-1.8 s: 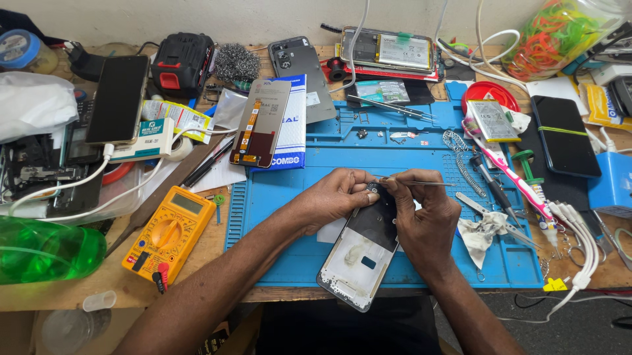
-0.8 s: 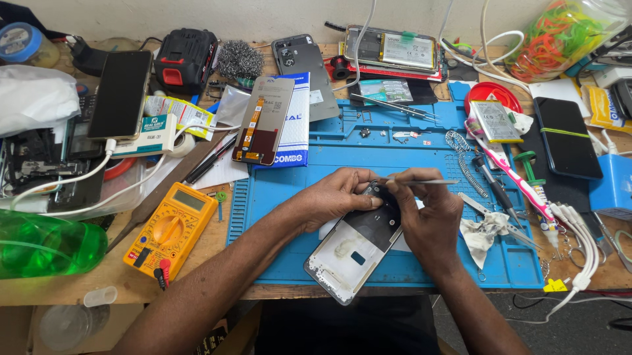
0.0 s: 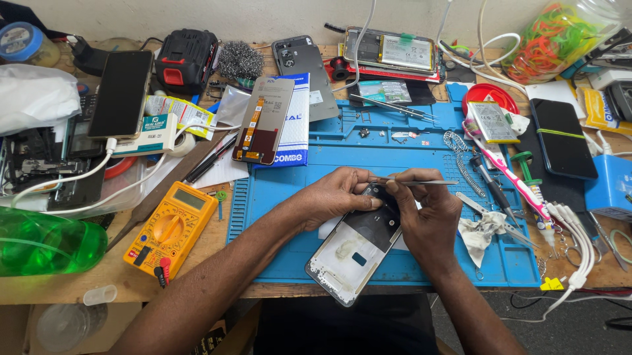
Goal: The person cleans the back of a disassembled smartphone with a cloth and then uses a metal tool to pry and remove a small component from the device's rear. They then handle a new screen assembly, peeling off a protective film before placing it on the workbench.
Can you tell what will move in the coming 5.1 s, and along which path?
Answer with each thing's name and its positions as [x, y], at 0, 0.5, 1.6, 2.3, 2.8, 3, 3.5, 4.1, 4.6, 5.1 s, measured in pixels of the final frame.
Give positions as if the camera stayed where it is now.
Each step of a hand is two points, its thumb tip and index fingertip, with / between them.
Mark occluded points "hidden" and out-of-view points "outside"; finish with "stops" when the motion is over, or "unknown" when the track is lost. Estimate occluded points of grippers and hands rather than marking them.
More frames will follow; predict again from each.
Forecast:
metal tweezers: [420, 182] [445, 173] [422, 197] [424, 198] [416, 204] [417, 205] [427, 204] [423, 194] [454, 194] [433, 203]
left hand: [379, 206]/[388, 192] [380, 205]/[385, 193] [379, 202]/[384, 191] [379, 203]/[383, 193] [378, 203]/[382, 194] [378, 203]/[383, 193] [377, 203]/[382, 190] [377, 203]/[383, 193] [378, 207]/[385, 197] [378, 211]/[383, 206]
right hand: [390, 184]/[400, 179] [411, 175]/[419, 169] [391, 194]/[398, 188] [393, 194]/[399, 190] [387, 199]/[391, 194] [388, 200]/[393, 195] [398, 198]/[401, 188] [393, 191]/[398, 184] [417, 193]/[422, 182] [395, 199]/[407, 197]

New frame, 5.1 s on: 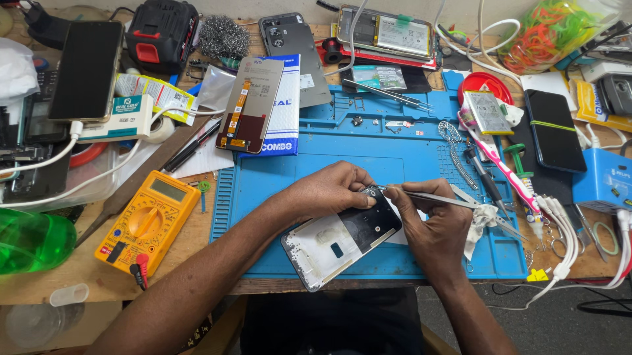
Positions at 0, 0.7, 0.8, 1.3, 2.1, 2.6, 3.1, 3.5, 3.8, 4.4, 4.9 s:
metal tweezers: [431, 197] [425, 204] [426, 201] [429, 202] [465, 180] [431, 235] stops
right hand: [391, 192]/[404, 190] [389, 196]/[391, 186] [391, 196]/[393, 186] [392, 195]/[394, 186] [425, 170]/[421, 176] [390, 192]/[387, 183] [381, 193]/[385, 189] [387, 191]/[388, 189] [380, 192]/[383, 187] [385, 184]/[387, 184] [384, 194]/[375, 179]

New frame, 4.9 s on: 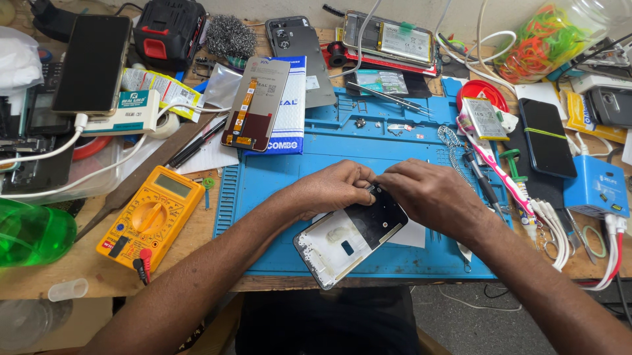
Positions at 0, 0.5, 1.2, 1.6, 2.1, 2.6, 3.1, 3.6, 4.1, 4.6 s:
smartphone frame, black and silver: [352, 236] [349, 233] [350, 235] [354, 236] [368, 232] [362, 236] stops
metal tweezers: [434, 235] [434, 235] [434, 235] [434, 235] [469, 169] [423, 171] [445, 181] [439, 200] [432, 208] [420, 221]
left hand: [369, 202]/[379, 196] [366, 201]/[378, 195] [368, 201]/[379, 194] [376, 197]/[382, 191] [372, 196]/[379, 177] [375, 198]/[381, 183] stops
right hand: [389, 193]/[381, 179] [392, 193]/[377, 178] [388, 183]/[389, 181] [432, 208]/[445, 189] [455, 189]/[459, 160] [394, 186]/[406, 169] [405, 184]/[416, 173] [398, 198]/[398, 188] [397, 200]/[397, 190] [393, 207]/[394, 197]

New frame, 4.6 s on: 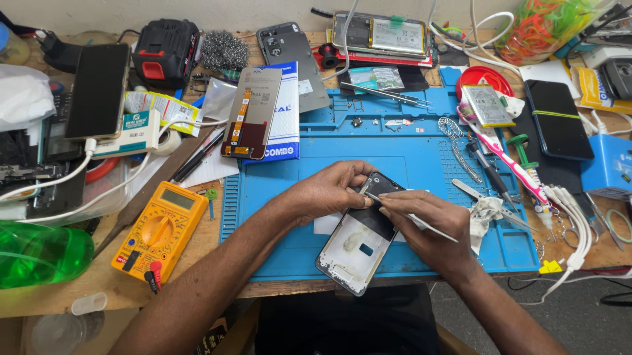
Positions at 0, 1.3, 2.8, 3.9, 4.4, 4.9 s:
smartphone frame, black and silver: [361, 235] [362, 231] [282, 217] [371, 246] [378, 246] [378, 246]
metal tweezers: [415, 218] [408, 227] hidden [484, 313] stops
white paper sheet: [375, 221] [375, 221] [378, 276] [370, 298] stops
screen assembly with orange flex cable: [252, 113] [252, 113] [252, 113] [252, 113] [256, 114] [294, 173]
left hand: [368, 205]/[380, 182] [368, 174]/[379, 178] [225, 254]/[196, 194] [341, 255]/[334, 212] [236, 154]/[220, 134] [269, 176]/[245, 120]
right hand: [389, 205]/[389, 196] [368, 229]/[368, 222] [388, 256]/[367, 216] [289, 172]/[292, 152] [252, 138]/[273, 106] [323, 218]/[319, 157]

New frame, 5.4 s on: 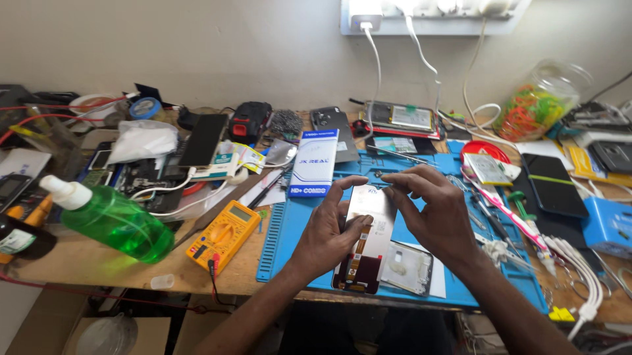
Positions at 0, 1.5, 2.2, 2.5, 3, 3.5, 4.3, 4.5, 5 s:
screen assembly with orange flex cable: [366, 238] [366, 201] [382, 186] [384, 186] [383, 183] [377, 180] [378, 185] [378, 185] [372, 180]
red protective film: hidden [374, 230] [387, 215] [388, 216] [386, 212] [382, 209] [382, 211] [379, 216] [384, 232]
left hand: [370, 220]/[364, 180] [373, 206]/[358, 173] [389, 235]/[368, 169] [388, 235]/[370, 168] [386, 231]/[368, 164] [382, 226]/[363, 165] [367, 200]/[371, 177] [358, 193]/[373, 181] [353, 191]/[367, 176]
right hand: [389, 192]/[387, 178] [399, 233]/[400, 206] [429, 212]/[428, 189] [406, 219]/[406, 186] [402, 215]/[401, 182] [400, 209]/[403, 173] [393, 215]/[386, 185] [392, 228]/[385, 195] [402, 246]/[391, 213]

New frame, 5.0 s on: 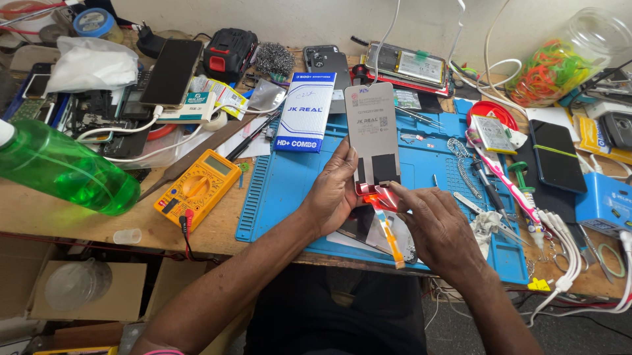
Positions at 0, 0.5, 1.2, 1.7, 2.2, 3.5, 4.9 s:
screen assembly with orange flex cable: [373, 138] [378, 134] [374, 135] [355, 125] [358, 173] [381, 259] [387, 247]
red protective film: [383, 199] [378, 176] [446, 180] [486, 194] stops
left hand: [352, 150]/[369, 133] [358, 155]/[372, 137] [352, 153]/[362, 129] [357, 157]/[341, 126] [377, 203]/[356, 158] [401, 196]/[406, 149] [397, 199]/[397, 139]
right hand: [401, 216]/[395, 181] [390, 173]/[384, 139] [457, 162]/[462, 134] [519, 192]/[521, 167] [428, 175]/[425, 166] [410, 183]/[413, 153] [396, 203]/[401, 194]

